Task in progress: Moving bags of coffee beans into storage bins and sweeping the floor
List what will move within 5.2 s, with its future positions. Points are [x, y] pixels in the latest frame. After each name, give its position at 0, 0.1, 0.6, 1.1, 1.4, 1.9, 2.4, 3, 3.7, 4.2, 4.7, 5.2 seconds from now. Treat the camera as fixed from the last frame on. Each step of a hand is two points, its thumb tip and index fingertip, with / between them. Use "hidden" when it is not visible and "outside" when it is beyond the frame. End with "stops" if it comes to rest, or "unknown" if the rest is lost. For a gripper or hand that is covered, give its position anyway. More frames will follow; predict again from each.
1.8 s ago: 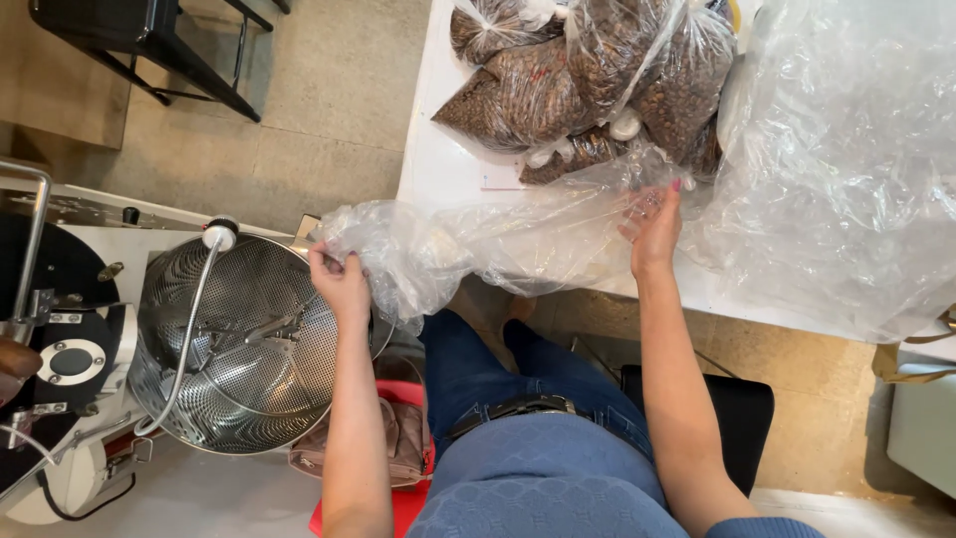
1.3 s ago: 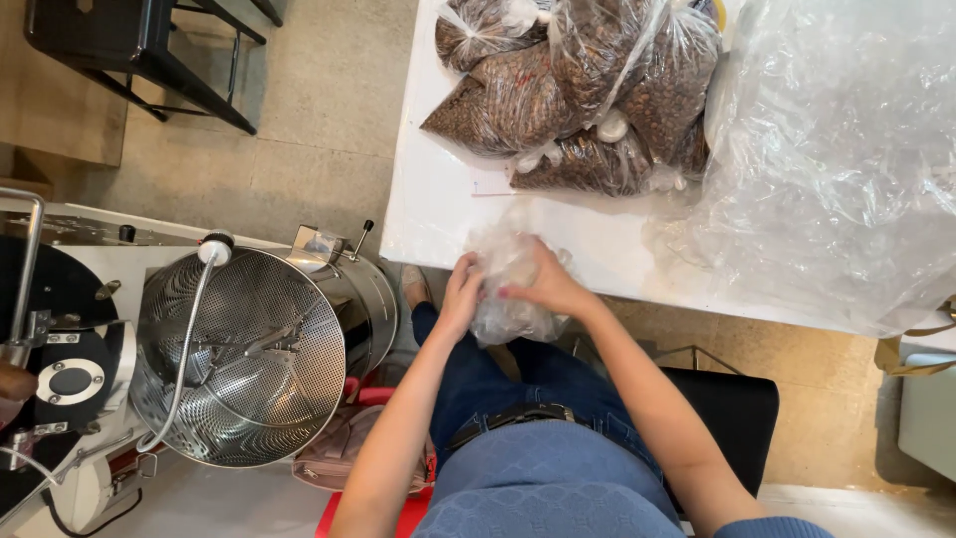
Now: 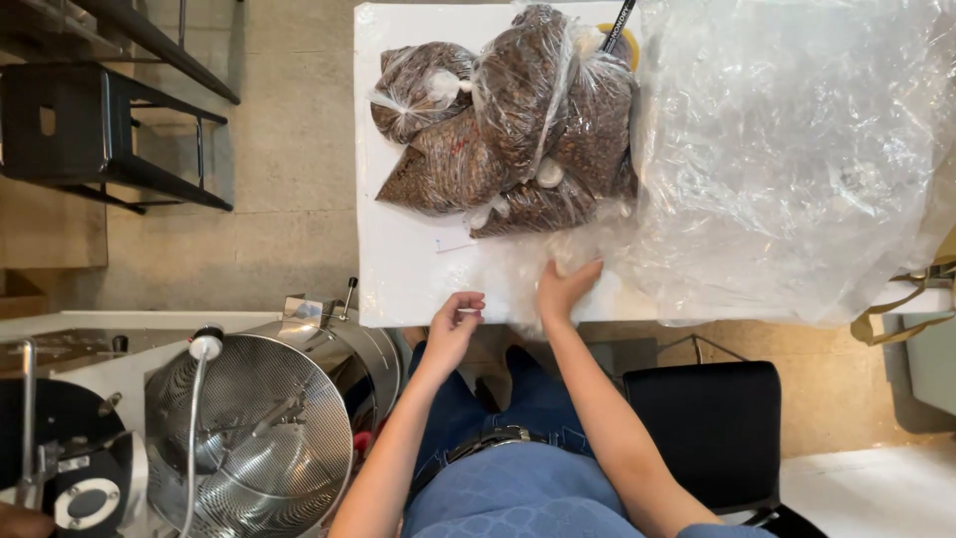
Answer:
empty clear plastic bag: [541, 272] [534, 257] [529, 244] [489, 274] [305, 290] [224, 411] [204, 358] hidden hidden hidden hidden hidden
left hand: [476, 318]/[482, 297] [472, 323]/[479, 302] [378, 287]/[392, 274] [414, 272]/[416, 256] [358, 290]/[335, 260] [293, 417]/[254, 393] [354, 271]/[356, 254] [339, 169]/[346, 146] [324, 29]/[329, 40] outside/[267, 12] outside outside
right hand: [547, 264]/[600, 262] [550, 246]/[602, 245] [524, 248]/[589, 253] [511, 274]/[534, 261] [344, 335]/[351, 300] [347, 325]/[335, 305] [363, 297]/[359, 278] [398, 227]/[402, 209] [458, 46]/[519, 33] [454, 49]/[519, 37] [462, 50]/[519, 43] outside

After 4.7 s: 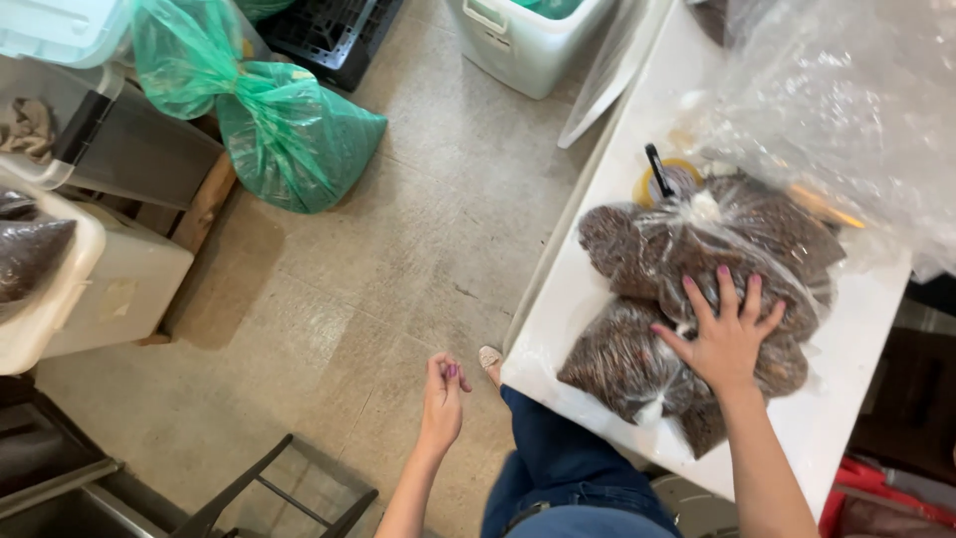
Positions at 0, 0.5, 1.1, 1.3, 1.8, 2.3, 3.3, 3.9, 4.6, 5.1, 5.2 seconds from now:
left hand: [451, 366]/[457, 369] [441, 353]/[441, 343] [216, 358]/[223, 348] [195, 359]/[204, 357] [193, 338]/[202, 336] [217, 352]/[224, 351] [239, 363]/[246, 357] [263, 370]/[260, 356] [259, 378]/[258, 352] [245, 381]/[245, 351] [244, 382]/[245, 350]
right hand: [653, 326]/[686, 278] [607, 240]/[657, 213] [271, 237]/[285, 173] [239, 249]/[236, 188] [221, 272]/[215, 252] [419, 288]/[442, 273] [340, 337]/[345, 320] [354, 336]/[360, 321] stops

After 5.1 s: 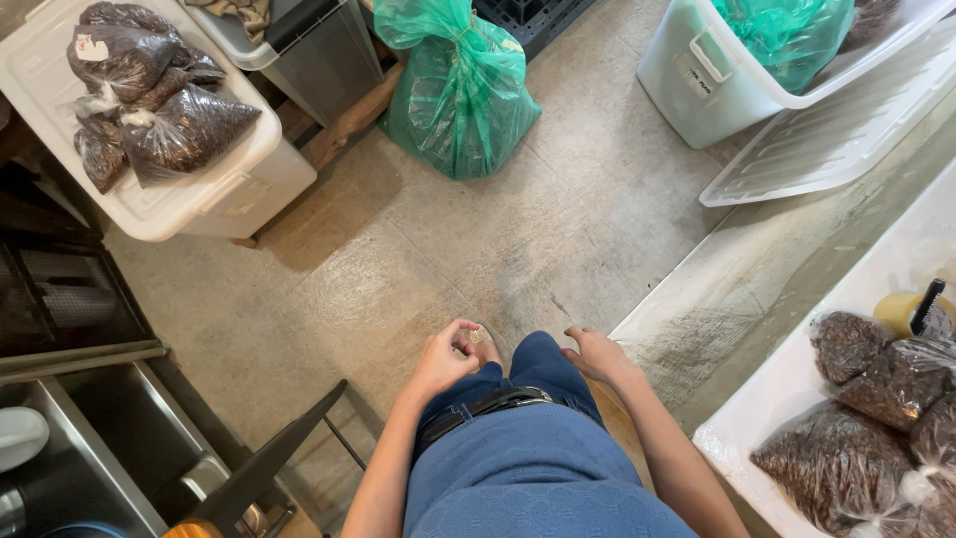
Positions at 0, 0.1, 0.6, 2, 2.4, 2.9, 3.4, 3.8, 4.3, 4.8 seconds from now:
left hand: [474, 363]/[479, 332] [475, 364]/[480, 331] [472, 359]/[477, 330] [491, 349]/[478, 345] [489, 348]/[484, 339] [485, 348]/[480, 341] [481, 345]/[475, 341] [478, 345]/[472, 342] stops

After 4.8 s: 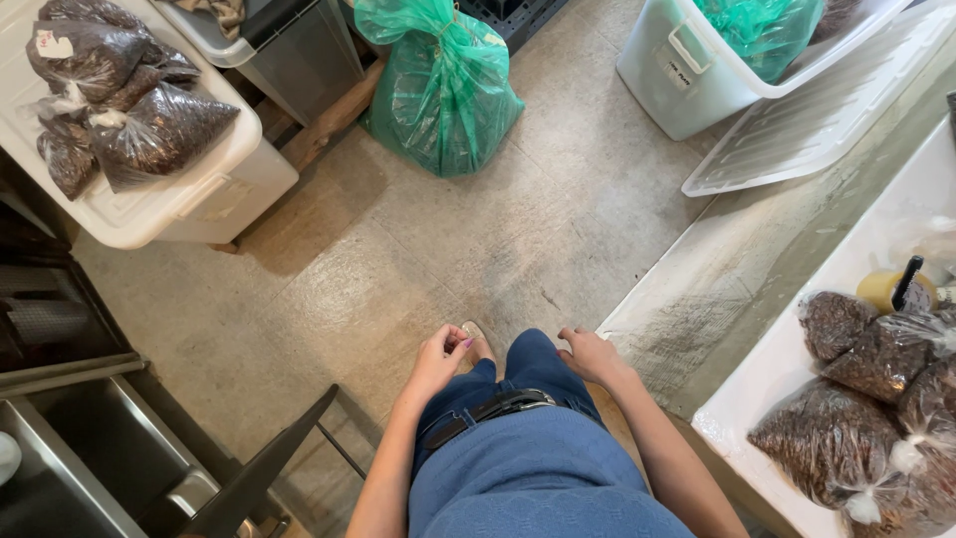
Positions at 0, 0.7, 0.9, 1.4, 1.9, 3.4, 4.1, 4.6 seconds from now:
left hand: [469, 347]/[466, 341] [470, 346]/[466, 342] [469, 347]/[465, 343] [472, 336]/[469, 333] [505, 285]/[504, 284] outside outside outside
right hand: [559, 351]/[560, 339] [562, 353]/[562, 341] [562, 352]/[561, 340] [566, 334]/[558, 325] [605, 293]/[596, 288] [691, 119]/[683, 129] [728, 1]/[719, 5] [667, 7]/[661, 8]

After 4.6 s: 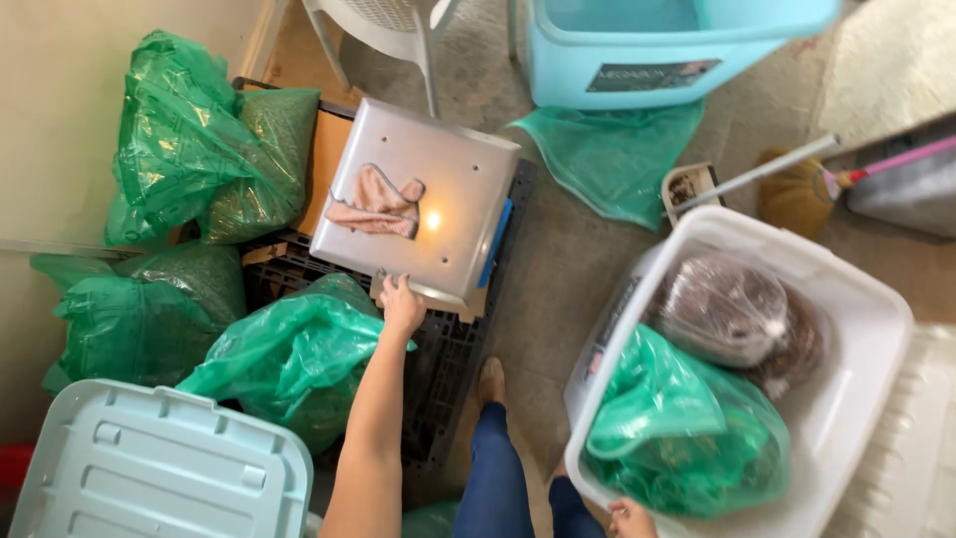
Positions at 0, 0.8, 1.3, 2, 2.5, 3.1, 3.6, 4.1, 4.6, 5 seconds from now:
pinkish-brown cloth rag: [376, 205] [531, 331] [645, 482] outside hidden hidden hidden hidden hidden hidden
open white storage bin: [732, 381] [732, 381] [732, 381] [732, 381] [732, 381] [732, 381] [732, 381] [690, 355] [690, 375] [677, 390]
green plastic bag: [684, 430] [684, 430] [684, 430] [684, 430] [671, 416] [675, 417] [674, 414] [656, 462] stops
left hand: [414, 295]/[406, 273] [517, 357]/[513, 348] [631, 506]/[624, 477] [642, 519]/[633, 497] [639, 432]/[655, 414] [641, 481]/[655, 453] [626, 476]/[648, 433] [579, 400]/[562, 399] [572, 427]/[560, 427] [562, 451]/[549, 440]
right hand: [611, 507]/[605, 504] [545, 358]/[555, 349] [633, 476]/[634, 485] outside [762, 534]/[783, 530] [626, 418]/[639, 394] [694, 485]/[723, 487] [700, 524]/outside outside outside

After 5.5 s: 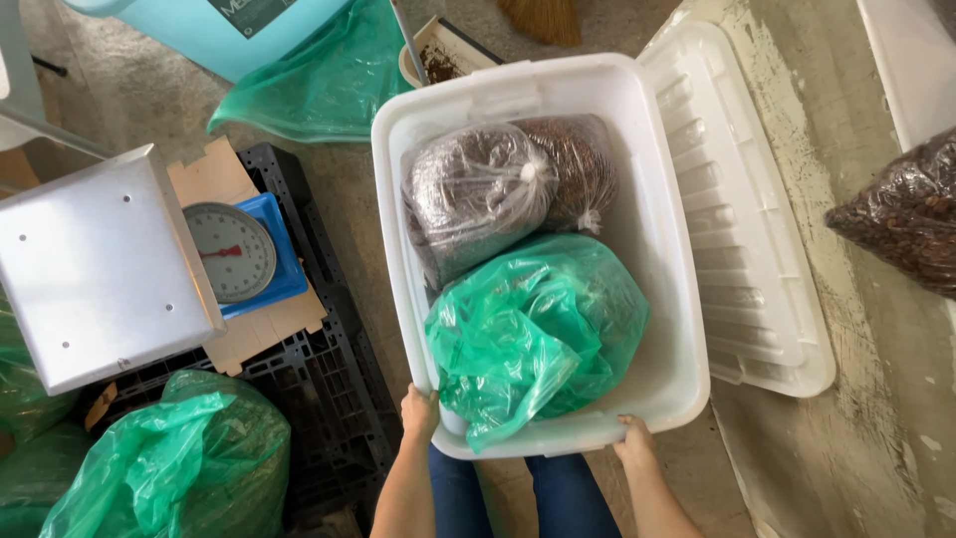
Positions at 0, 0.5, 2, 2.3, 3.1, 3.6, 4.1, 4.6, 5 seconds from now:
open white storage bin: [541, 257] [537, 262] [538, 244] [537, 244] [545, 243] [566, 227] [542, 227] stops
knotted clear bag of coffee beans: [476, 194] [476, 194] [476, 194] [476, 194] [485, 198] [491, 210] [565, 252] [180, 287] [104, 268]
left hand: [436, 388]/[422, 390] [437, 390]/[426, 389] [416, 303]/[405, 324] [415, 302]/[405, 323] [418, 307]/[406, 319] [425, 306]/[416, 315] [333, 257]/[352, 249] [88, 347]/[124, 333] outside
right hand: [618, 416]/[628, 418] [617, 415]/[622, 413] [675, 325]/[705, 347] [675, 324]/[704, 345] [510, 187]/[548, 179] [513, 207]/[523, 218] [629, 265]/[634, 263] [58, 230]/[83, 238] [37, 211]/[59, 207]

